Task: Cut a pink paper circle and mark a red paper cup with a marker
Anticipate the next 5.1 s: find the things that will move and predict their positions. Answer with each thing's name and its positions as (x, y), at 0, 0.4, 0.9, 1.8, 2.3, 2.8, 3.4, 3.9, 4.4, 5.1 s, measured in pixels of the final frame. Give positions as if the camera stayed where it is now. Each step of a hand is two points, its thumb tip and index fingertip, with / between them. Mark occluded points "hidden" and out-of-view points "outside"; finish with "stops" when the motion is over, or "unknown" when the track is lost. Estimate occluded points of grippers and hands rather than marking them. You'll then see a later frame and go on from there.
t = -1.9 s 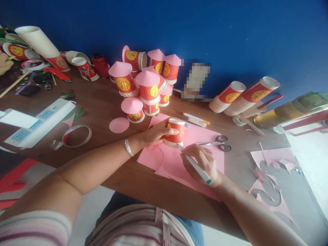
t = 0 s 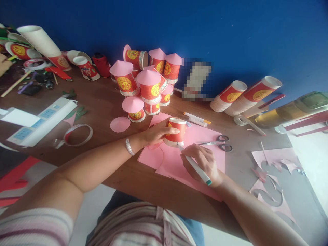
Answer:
white marker with green end: (198, 169) (198, 169) (199, 168) (204, 93) (202, 90) (213, 157) (200, 168) (197, 170) (196, 169) (194, 168)
right hand: (185, 154)/(182, 156) (185, 154)/(182, 156) (186, 153)/(183, 154) (201, 96)/(197, 91) (201, 92)/(196, 88) (197, 139)/(191, 128) (187, 152)/(186, 155) (185, 154)/(183, 157) (184, 153)/(181, 157) (182, 152)/(179, 155)

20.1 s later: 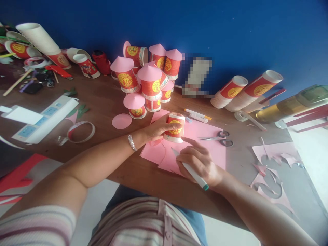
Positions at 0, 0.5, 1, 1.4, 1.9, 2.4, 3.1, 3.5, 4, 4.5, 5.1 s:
white marker with green end: (194, 174) (198, 165) (197, 165) (198, 166) (196, 165) (197, 165) (196, 167) (194, 167) (194, 165) (195, 166) (197, 163)
right hand: (180, 159)/(176, 164) (187, 148)/(184, 154) (185, 150)/(183, 156) (185, 149)/(184, 155) (184, 149)/(182, 153) (187, 148)/(183, 154) (186, 151)/(182, 156) (184, 150)/(180, 155) (186, 148)/(180, 153) (185, 149)/(181, 154) (186, 146)/(183, 151)

